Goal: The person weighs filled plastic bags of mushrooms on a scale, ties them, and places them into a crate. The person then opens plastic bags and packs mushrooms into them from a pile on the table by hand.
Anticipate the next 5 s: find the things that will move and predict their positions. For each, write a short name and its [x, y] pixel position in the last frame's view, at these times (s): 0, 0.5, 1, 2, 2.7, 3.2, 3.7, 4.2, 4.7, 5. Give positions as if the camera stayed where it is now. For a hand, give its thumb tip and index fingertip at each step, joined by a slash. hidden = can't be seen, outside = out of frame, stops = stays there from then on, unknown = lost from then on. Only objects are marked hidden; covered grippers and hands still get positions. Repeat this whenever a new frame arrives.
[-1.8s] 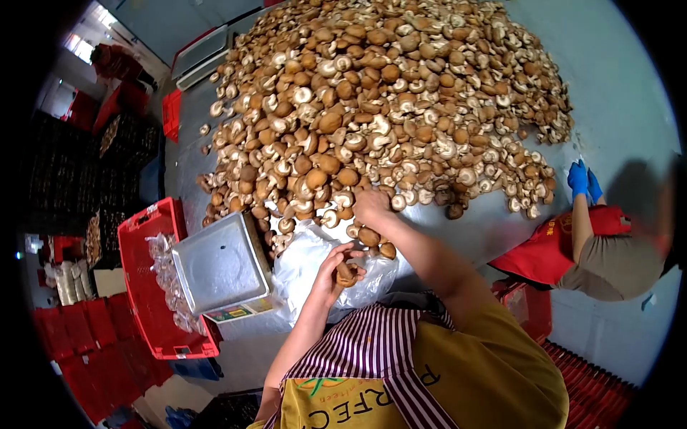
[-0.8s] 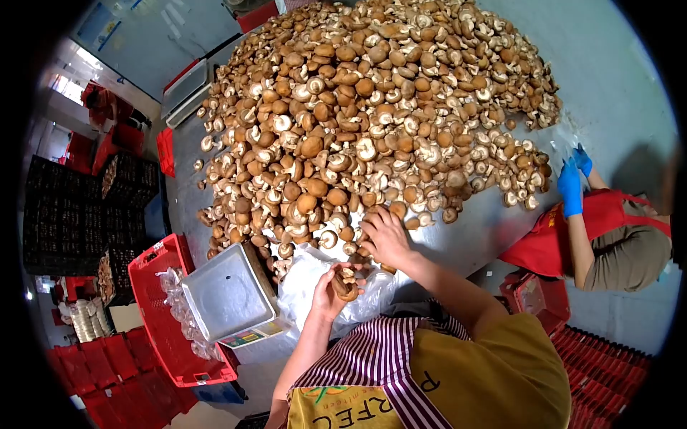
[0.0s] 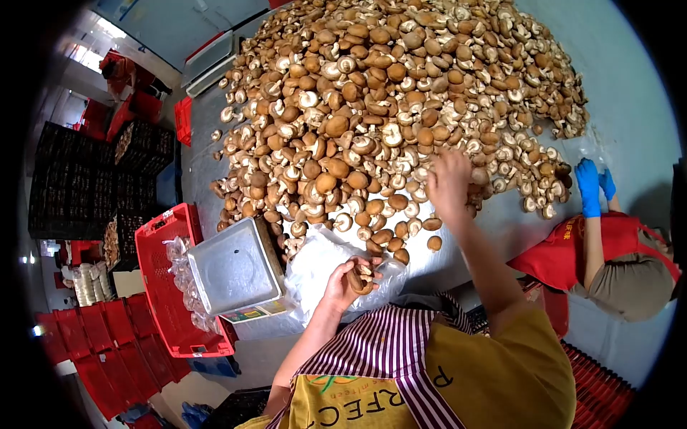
handful of brown shiitake mushrooms: [361, 279] [370, 276] [374, 272] [386, 300] [383, 299] [386, 295] [403, 276] [441, 295] [502, 373] hidden
left hand: [348, 261]/[366, 264] [360, 253]/[382, 246] [368, 255]/[385, 247] [379, 277]/[408, 291] [372, 273]/[401, 286] [375, 269]/[403, 281] [394, 253]/[406, 248] [463, 322]/[479, 288] [444, 252]/[455, 238] [433, 228]/[432, 222]
right hand: [429, 169]/[433, 157] [385, 199]/[386, 184] [419, 175]/[427, 161] [437, 209]/[439, 200] [443, 199]/[445, 188] [454, 204]/[445, 201] [430, 260]/[404, 265] [450, 303]/[446, 289] [518, 374]/[503, 376] [500, 308]/[503, 304]

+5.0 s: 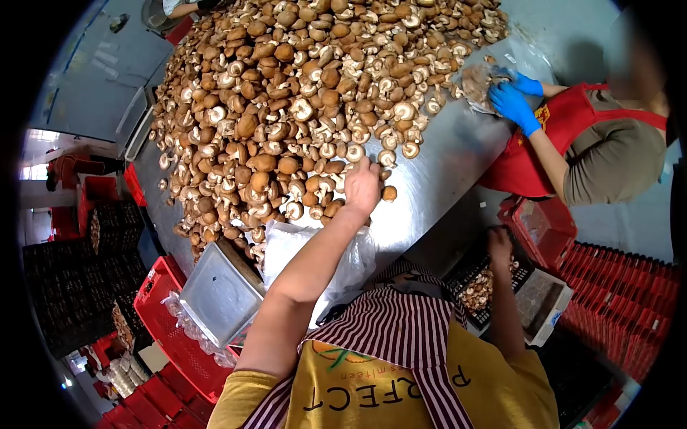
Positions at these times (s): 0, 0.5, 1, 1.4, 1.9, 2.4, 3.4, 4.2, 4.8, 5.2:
handful of brown shiitake mushrooms: hidden hidden hidden hidden hidden [340, 204] [311, 226] [318, 239] [322, 232] [324, 246]
left hand: [378, 179]/[373, 174] [359, 192]/[355, 190] [399, 225]/[406, 207] [334, 198]/[319, 176] [355, 229]/[349, 208] [343, 216]/[335, 203] [293, 220]/[302, 211] [301, 223]/[314, 222] [317, 223]/[318, 218] [320, 238]/[320, 225]
right hand: [490, 232]/[492, 227] [386, 198]/[388, 188] [475, 243]/[472, 240] [420, 181]/[421, 164] [327, 175]/[315, 160] [297, 111]/[296, 97] [337, 183]/[328, 173] [321, 149]/[324, 156] [324, 171]/[322, 173] [326, 142]/[315, 139]

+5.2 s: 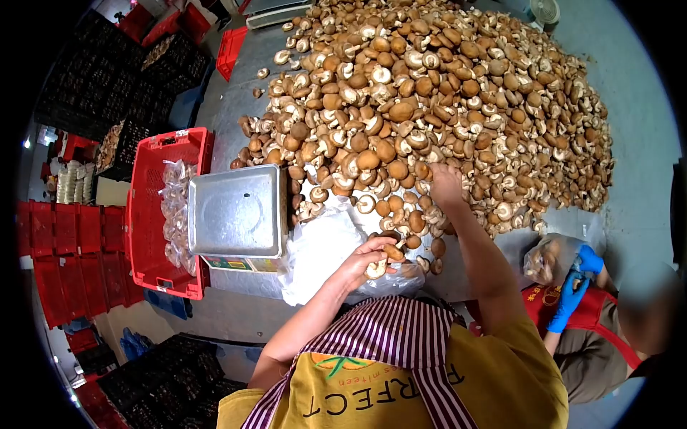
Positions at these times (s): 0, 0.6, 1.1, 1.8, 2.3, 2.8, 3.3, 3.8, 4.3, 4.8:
handful of brown shiitake mushrooms: [383, 261] [383, 258] [386, 275] [369, 270] [358, 271] [365, 266] [374, 260] [371, 253] [369, 262] [364, 257]
left hand: [387, 253]/[393, 243] [371, 232]/[396, 238] [382, 260]/[396, 254] [368, 252]/[375, 250] [357, 254]/[366, 251] [356, 246]/[375, 243] [362, 233]/[387, 242] [361, 228]/[384, 233] [366, 240]/[384, 239] [357, 233]/[377, 234]
right hand: [438, 180]/[432, 170] [398, 240]/[396, 230] [362, 190]/[358, 166] [397, 146]/[401, 125] [418, 204]/[424, 190] [377, 144]/[370, 138] [379, 157]/[369, 144] [376, 170]/[379, 156] [394, 138]/[388, 136] [336, 170]/[350, 157]

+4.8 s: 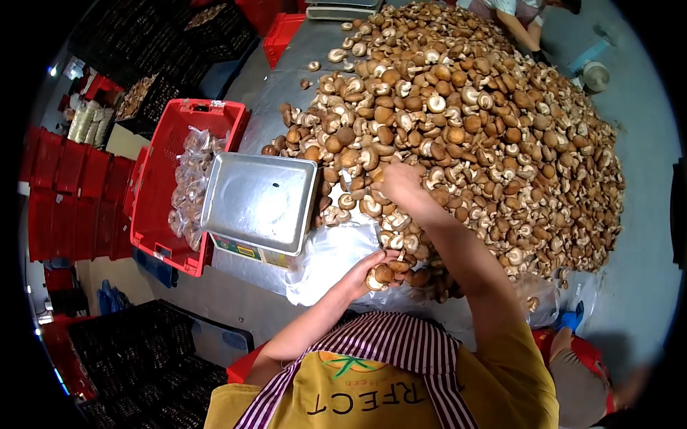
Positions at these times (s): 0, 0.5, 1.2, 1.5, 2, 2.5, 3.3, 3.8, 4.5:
handful of brown shiitake mushrooms: [384, 273] [382, 278] [363, 276] [383, 275] [451, 379] [406, 424] hidden hidden hidden
left hand: [384, 250]/[400, 254] [370, 246]/[402, 256] [351, 250]/[380, 258] [379, 254]/[394, 254] [452, 390]/[477, 376] [444, 376]/[463, 365] [417, 260]/[431, 236] [389, 266]/[396, 245] [378, 247]/[379, 236]
right hand: [374, 183]/[390, 174] [380, 279]/[387, 256] [414, 286]/[424, 267] [426, 280]/[415, 268] [462, 374]/[460, 360] [422, 427]/[418, 421] [431, 228]/[436, 208] [450, 212]/[455, 198] [453, 234]/[452, 224]

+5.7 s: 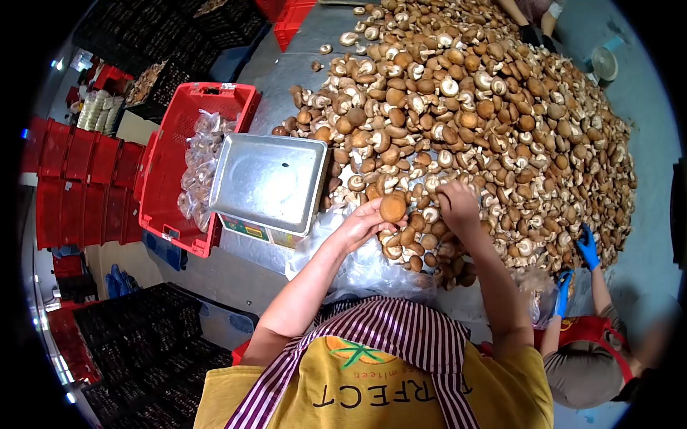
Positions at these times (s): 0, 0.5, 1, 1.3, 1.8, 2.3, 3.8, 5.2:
handful of brown shiitake mushrooms: [393, 208] [387, 227] [395, 238] [389, 248] [389, 244] [377, 221] [389, 254] [406, 246]
round brown shiitake mushroom: hidden hidden hidden hidden [417, 174] [378, 212] hidden hidden
left hand: [389, 211]/[401, 204] [373, 215]/[393, 217] [387, 214]/[407, 217] [392, 229]/[404, 231] [394, 227]/[404, 220] [376, 220]/[376, 205] [391, 237]/[400, 232] [408, 223]/[419, 226]
right hand: [443, 197]/[441, 190] [421, 167]/[426, 157] [408, 220]/[403, 204] [421, 150]/[422, 141] [426, 173]/[425, 170] [382, 170]/[383, 167] [506, 147]/[509, 143] [526, 158]/[525, 153]

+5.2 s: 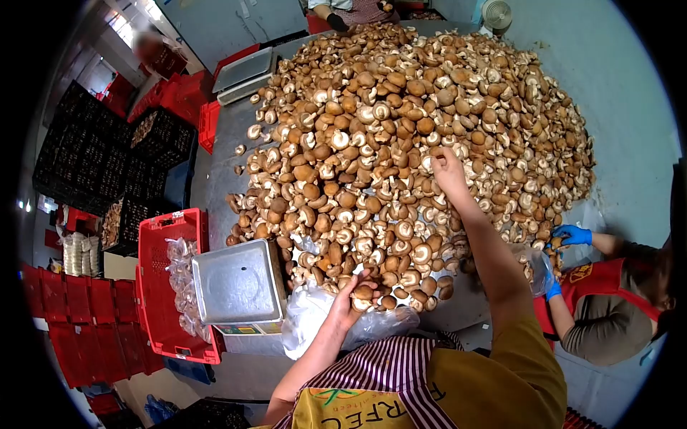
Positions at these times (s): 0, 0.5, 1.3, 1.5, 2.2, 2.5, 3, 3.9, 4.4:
handful of brown shiitake mushrooms: [363, 295] [361, 292] [367, 293] [376, 293] [374, 297] [377, 299] [376, 305] [370, 309] [370, 305]
white-stemmed shiitake mushroom: hidden hidden hidden hidden [399, 177] [376, 292] stops
left hand: [354, 276]/[368, 272] [352, 274]/[366, 268] [360, 274]/[373, 269] [370, 272]/[384, 267] [362, 274]/[381, 269] [357, 269]/[385, 274] [368, 286]/[388, 289] [362, 293]/[382, 288] [363, 290]/[381, 285]
right hand: [434, 160]/[432, 156] [401, 161]/[404, 148] [402, 163]/[404, 155] [402, 172]/[409, 162] [398, 193]/[397, 192] [364, 300]/[367, 285] [371, 215]/[371, 202] [383, 185]/[386, 180] [389, 195]/[378, 182]

